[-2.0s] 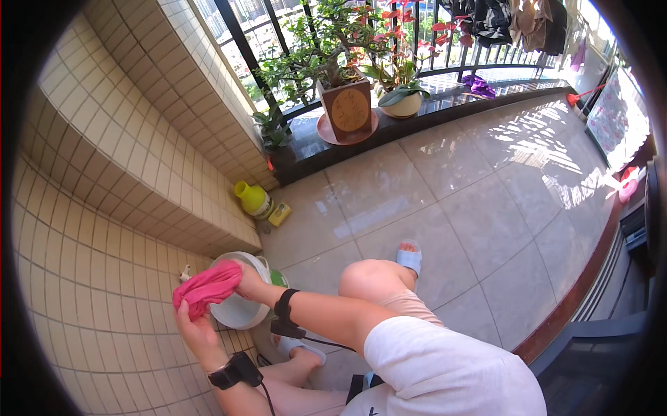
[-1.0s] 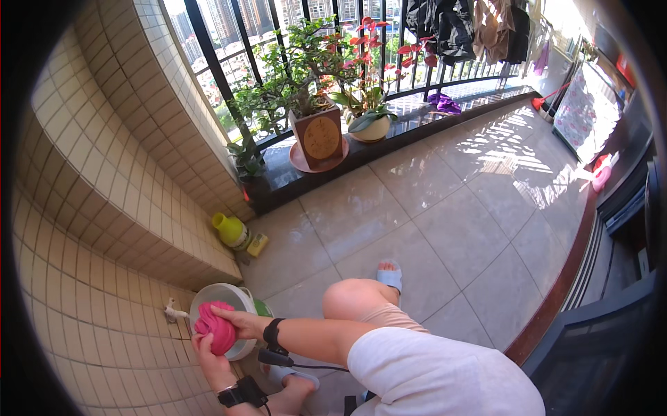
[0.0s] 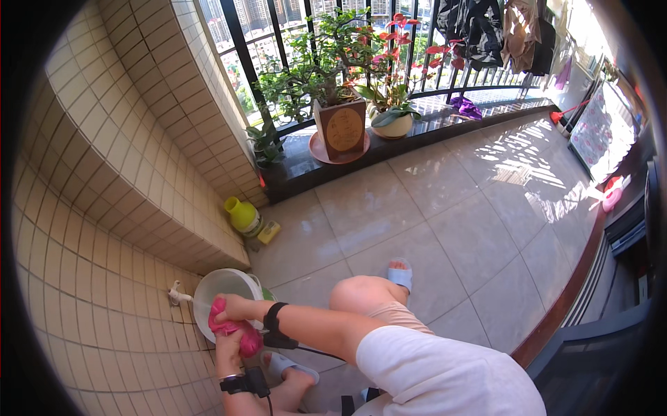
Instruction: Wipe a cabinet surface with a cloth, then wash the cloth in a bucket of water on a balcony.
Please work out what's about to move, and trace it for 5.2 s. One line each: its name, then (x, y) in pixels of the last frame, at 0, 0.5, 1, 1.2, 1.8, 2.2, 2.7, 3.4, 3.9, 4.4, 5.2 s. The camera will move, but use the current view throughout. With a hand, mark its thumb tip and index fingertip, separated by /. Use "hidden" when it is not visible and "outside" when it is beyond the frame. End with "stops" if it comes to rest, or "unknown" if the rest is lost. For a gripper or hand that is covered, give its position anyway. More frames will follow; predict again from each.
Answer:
pink cloth: (233, 328) (221, 322) (223, 328) (212, 322) (219, 320) (232, 322) (298, 350) (334, 356) (330, 336) (326, 312) (285, 309)
left hand: (242, 327)/(233, 316) (249, 319)/(230, 305) (221, 317)/(230, 307) (197, 313)/(204, 301) (216, 314)/(210, 308) (235, 318)/(226, 313) (320, 359)/(312, 359) (354, 375)/(353, 372) (360, 373)/(358, 370) (334, 331)/(327, 321) (246, 275)/(257, 262)
right hand: (216, 321)/(212, 305) (215, 329)/(212, 307) (222, 343)/(213, 333) (214, 340)/(209, 324) (217, 328)/(209, 322) (221, 306)/(218, 315) (266, 344)/(271, 351) (318, 365)/(315, 362) (325, 362)/(321, 359) (298, 299)/(308, 297) (291, 313)/(275, 297)

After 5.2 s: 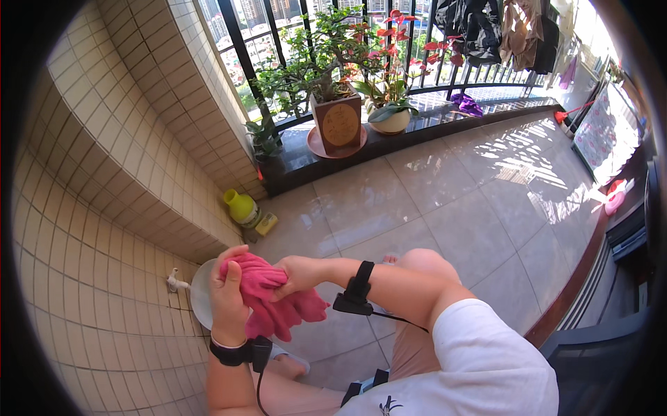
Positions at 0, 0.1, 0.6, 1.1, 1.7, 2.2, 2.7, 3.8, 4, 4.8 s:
pink cloth: (268, 295) (267, 297) (277, 232) (256, 258) (253, 292) (258, 264) (265, 290) (272, 262) (256, 244) (260, 270)
left hand: (230, 260)/(243, 250) (214, 254)/(217, 244) (214, 260)/(213, 253) (208, 259)/(212, 251) (222, 255)/(211, 243) (227, 258)/(234, 252) (195, 257)/(199, 252) (190, 256)/(198, 255) (179, 256)/(188, 253) (243, 272)/(240, 240)
right hand: (275, 300)/(261, 284) (262, 288)/(256, 279) (270, 210)/(257, 218) (280, 205)/(273, 203) (242, 277)/(243, 277) (243, 250)/(242, 263) (264, 218)/(263, 217) (289, 200)/(282, 190) (294, 182)/(290, 179) (253, 282)/(236, 234)

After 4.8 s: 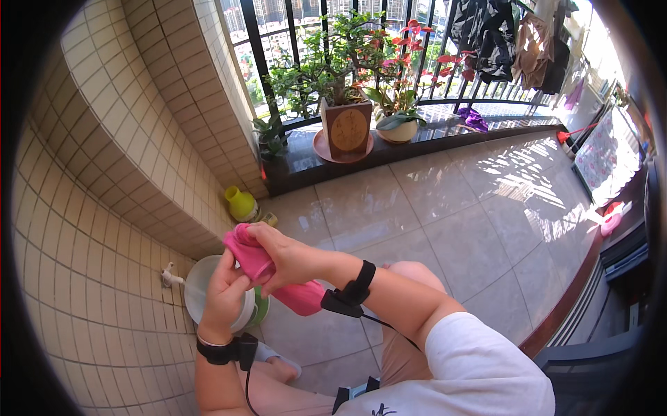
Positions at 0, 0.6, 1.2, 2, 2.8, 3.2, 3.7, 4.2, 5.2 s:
pink cloth: (268, 271) (274, 262) (268, 247) (274, 262) (279, 268) (266, 264) (292, 270) (273, 259) (283, 273)
left hand: (250, 272)/(248, 238) (258, 276)/(245, 255) (265, 281)/(252, 271) (229, 269)/(219, 246) (230, 268)/(222, 261) (212, 259)/(204, 232) (256, 265)/(268, 263) (226, 248)/(234, 241) (267, 281)/(255, 259)
right hand: (260, 283)/(246, 232) (266, 234)/(252, 236) (277, 216)/(268, 221) (289, 225)/(293, 225) (291, 227)/(286, 221) (293, 224)/(279, 230) (275, 255)/(265, 264) (290, 226)/(278, 236) (292, 260)/(294, 229)

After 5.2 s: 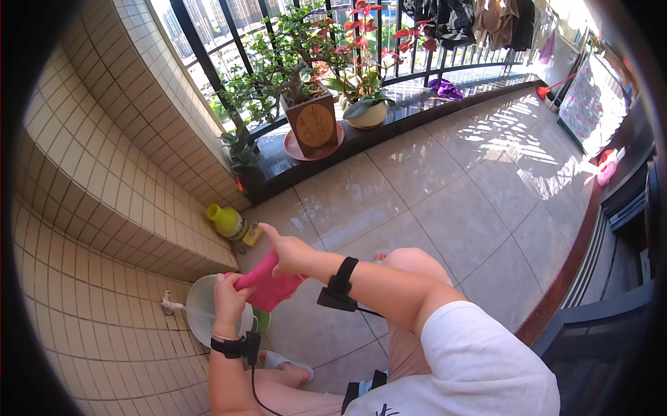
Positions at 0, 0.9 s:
pink cloth: (269, 283) (266, 254)
left hand: (256, 293)/(241, 273) (186, 272)/(189, 266)
right hand: (273, 268)/(271, 238) (239, 273)/(231, 257)

